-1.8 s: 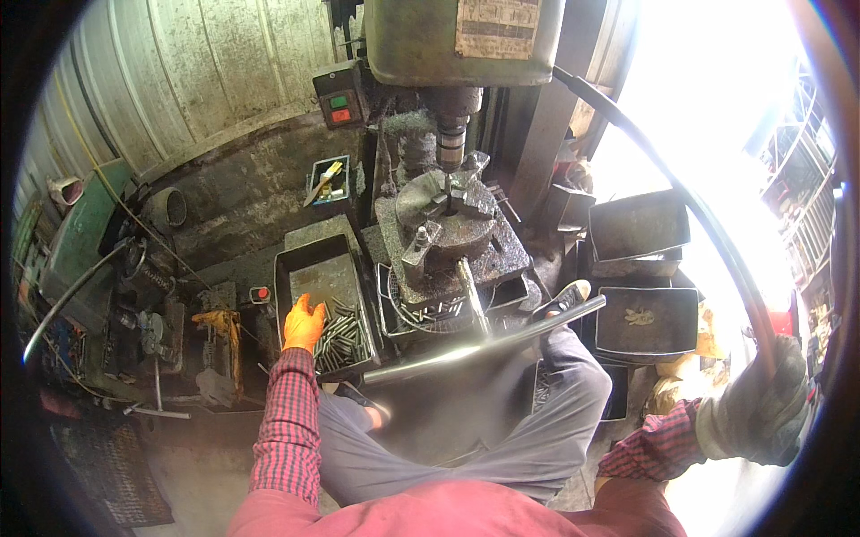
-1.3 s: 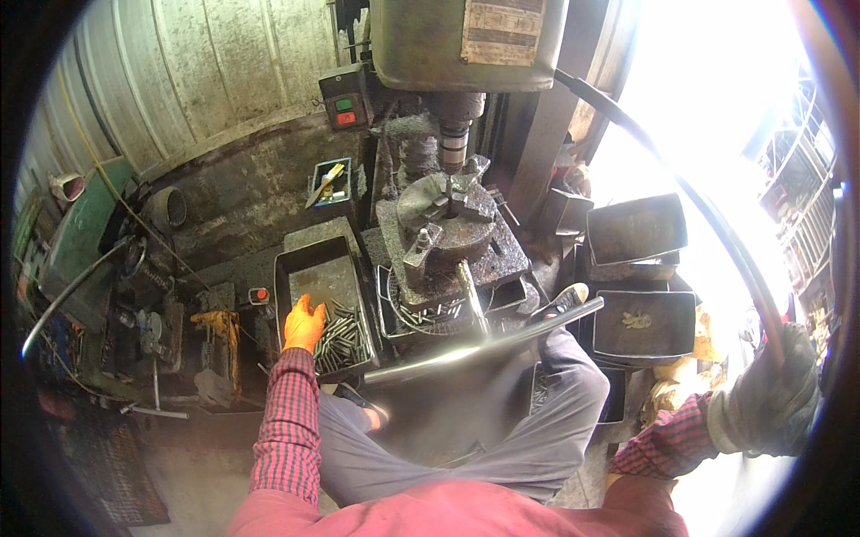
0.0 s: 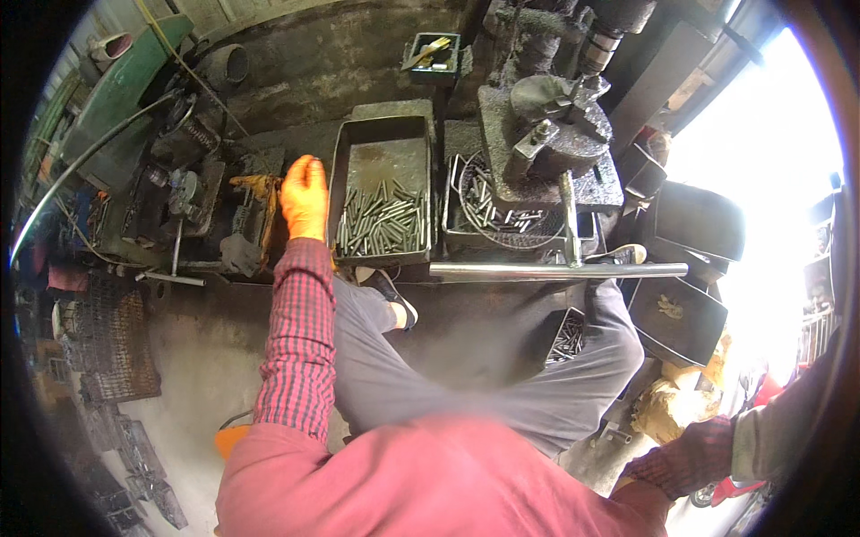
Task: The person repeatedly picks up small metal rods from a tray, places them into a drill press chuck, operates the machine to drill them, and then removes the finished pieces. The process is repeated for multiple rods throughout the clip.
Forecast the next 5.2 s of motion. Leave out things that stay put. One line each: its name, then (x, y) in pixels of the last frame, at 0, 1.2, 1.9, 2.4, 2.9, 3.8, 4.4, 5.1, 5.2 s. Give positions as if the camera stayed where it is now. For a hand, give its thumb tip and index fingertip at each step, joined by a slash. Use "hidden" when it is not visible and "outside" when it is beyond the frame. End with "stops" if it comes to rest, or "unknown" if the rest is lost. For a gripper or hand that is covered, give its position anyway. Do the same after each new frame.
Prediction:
steel T-handle chuck wrench: (571, 271) (571, 271) (571, 271) (571, 271) (571, 271) (564, 275) (584, 240) (570, 276) (579, 268)
small file with yellow handle: hidden (475, 100) (491, 84) (322, 202) (306, 237) (330, 252) (330, 252) hidden hidden
small metal rod: hidden hidden hidden hidden hidden hidden hidden (380, 178) (393, 130)
left hand: (316, 164)/(308, 157) (444, 122)/(438, 90) (459, 96)/(438, 73) (333, 218)/(322, 210) (320, 253)/(311, 247) (469, 288)/(487, 274) (419, 239)/(419, 218) (384, 185)/(386, 179) (407, 137)/(408, 130)

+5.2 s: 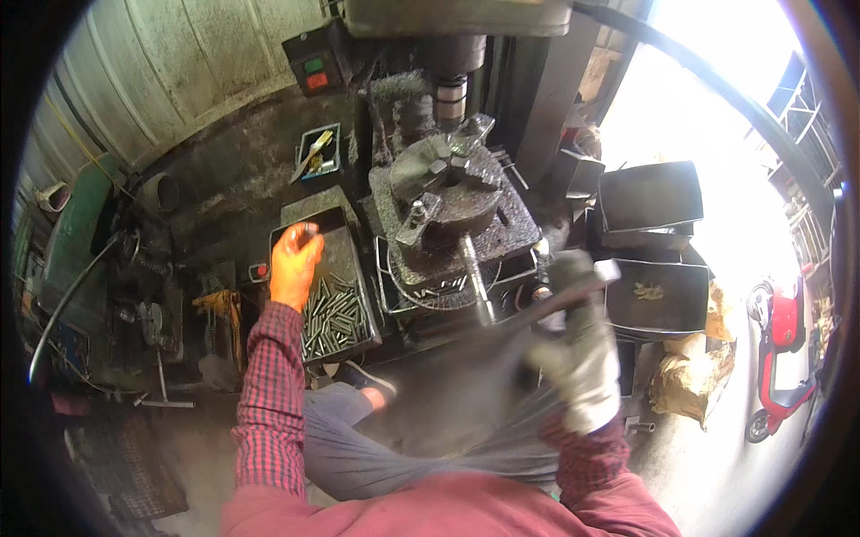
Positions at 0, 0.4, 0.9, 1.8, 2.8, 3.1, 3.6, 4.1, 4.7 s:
small metal rod: (304, 239) (439, 156) (443, 152) (450, 154) (447, 157) (444, 155) (353, 189) (295, 304) (347, 380)
left hand: (319, 242)/(317, 235) (432, 147)/(433, 145) (445, 159)/(440, 156) (447, 159)/(445, 159) (449, 160)/(445, 159) (445, 162)/(444, 159) (343, 190)/(345, 178) (289, 309)/(289, 288) (337, 364)/(338, 343)
right hand: (524, 340)/(564, 267) (499, 372)/(503, 308) (524, 326)/(532, 282) (456, 315)/(438, 309) (394, 396)/(379, 337) (518, 344)/(544, 281) (551, 432)/(533, 398) (540, 422)/(530, 385) (544, 426)/(534, 387)

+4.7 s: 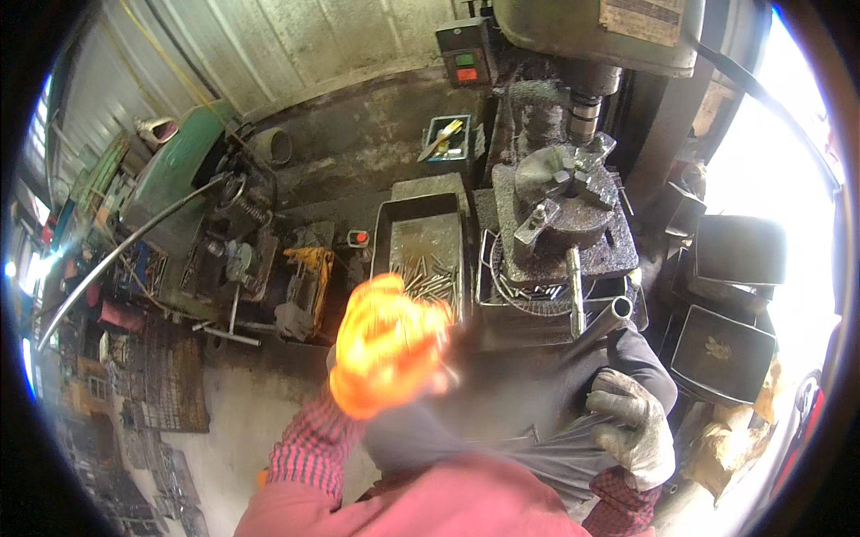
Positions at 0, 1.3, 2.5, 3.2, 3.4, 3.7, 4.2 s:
small metal rod: (443, 352) (446, 321) (436, 319) (421, 319) (409, 307) (410, 304) (558, 160)
left hand: (437, 336)/(447, 316) (436, 326)/(447, 308) (434, 335)/(440, 314) (415, 314)/(420, 301) (383, 297)/(398, 293) (383, 292)/(395, 288) (554, 153)/(555, 147)

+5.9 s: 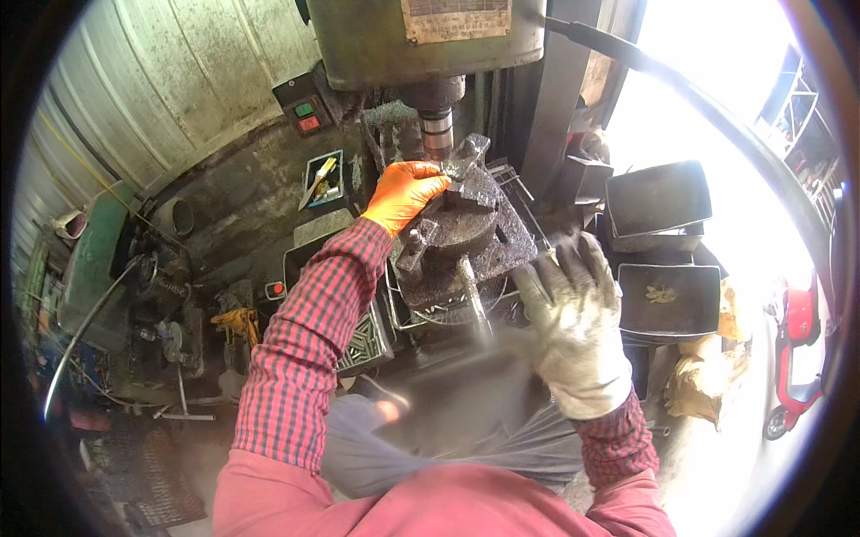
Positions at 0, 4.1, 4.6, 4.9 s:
long drill press feed lever: (732, 128) (696, 209) (693, 226) (688, 226)
left hand: (448, 181)/(449, 178) (349, 320)/(335, 309) stops
right hand: (502, 343)/(529, 285) (786, 428)/(783, 450) (773, 409)/(770, 428) (763, 415)/(755, 439)

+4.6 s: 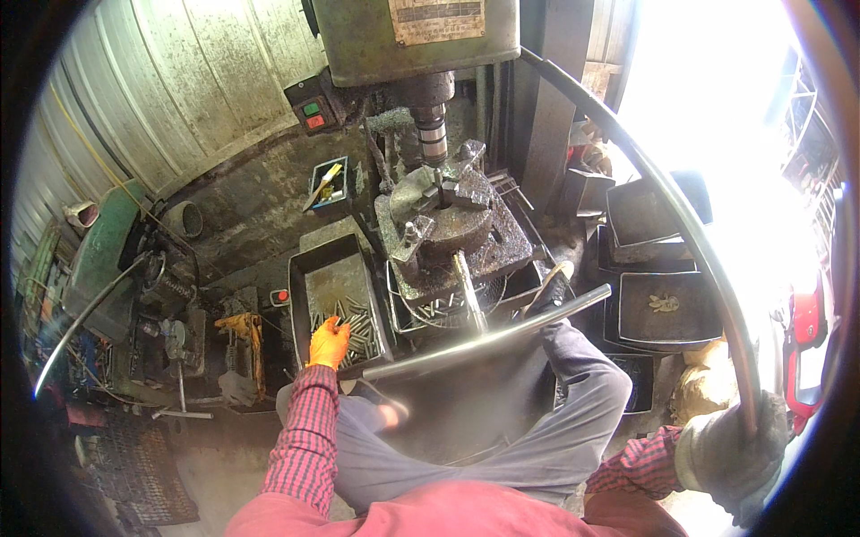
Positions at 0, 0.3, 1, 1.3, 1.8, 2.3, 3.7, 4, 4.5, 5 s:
long drill press feed lever: (676, 204) (670, 205) (664, 212) (674, 207) (682, 203) (694, 196) hidden hidden (733, 138) (733, 138)
steel T-handle chuck wrench: (484, 340) (484, 340) (484, 340) (484, 340) (484, 340) (484, 340) (484, 340) (484, 340) (489, 338) (482, 317)
left hand: (347, 326)/(335, 318) (348, 326)/(336, 318) (347, 326)/(337, 317) (348, 324)/(336, 315) (350, 322)/(337, 312) (349, 322)/(337, 312) (349, 320)/(336, 309) (348, 320)/(336, 311) (429, 382)/(423, 341) (481, 369)/(476, 355)
right hand: (781, 390)/(780, 413) (771, 399)/(764, 426) (762, 396)/(749, 431) (775, 385)/(772, 409) (793, 377)/(791, 406) (800, 375)/(805, 392) unknown

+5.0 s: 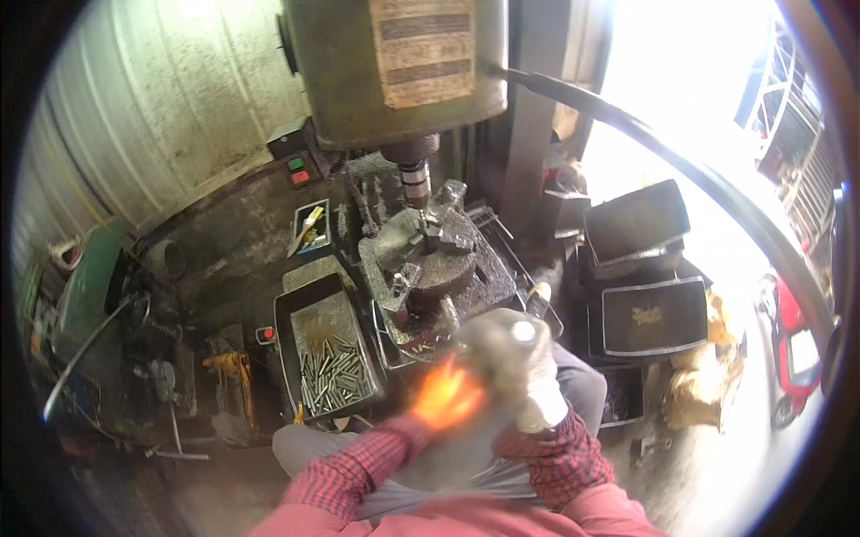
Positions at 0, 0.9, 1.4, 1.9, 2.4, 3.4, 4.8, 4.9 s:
steel T-handle chuck wrench: (473, 357) (472, 381) stops
small metal rod: hidden (414, 222) (373, 222) (328, 245) (371, 232) (419, 222) stops
left hand: (473, 401)/(467, 387) (424, 230)/(416, 227) (367, 230)/(363, 231) (338, 251)/(336, 242) (366, 229)/(365, 223) (423, 227)/(415, 220) (426, 226)/(424, 224) (428, 227)/(424, 223)
right hand: (487, 328)/(482, 331) (476, 390)/(487, 346) (524, 426)/(522, 388) (524, 431)/(521, 399) (537, 435)/(533, 404) (518, 434)/(522, 399) (507, 354)/(531, 306) (509, 343)/(536, 315)

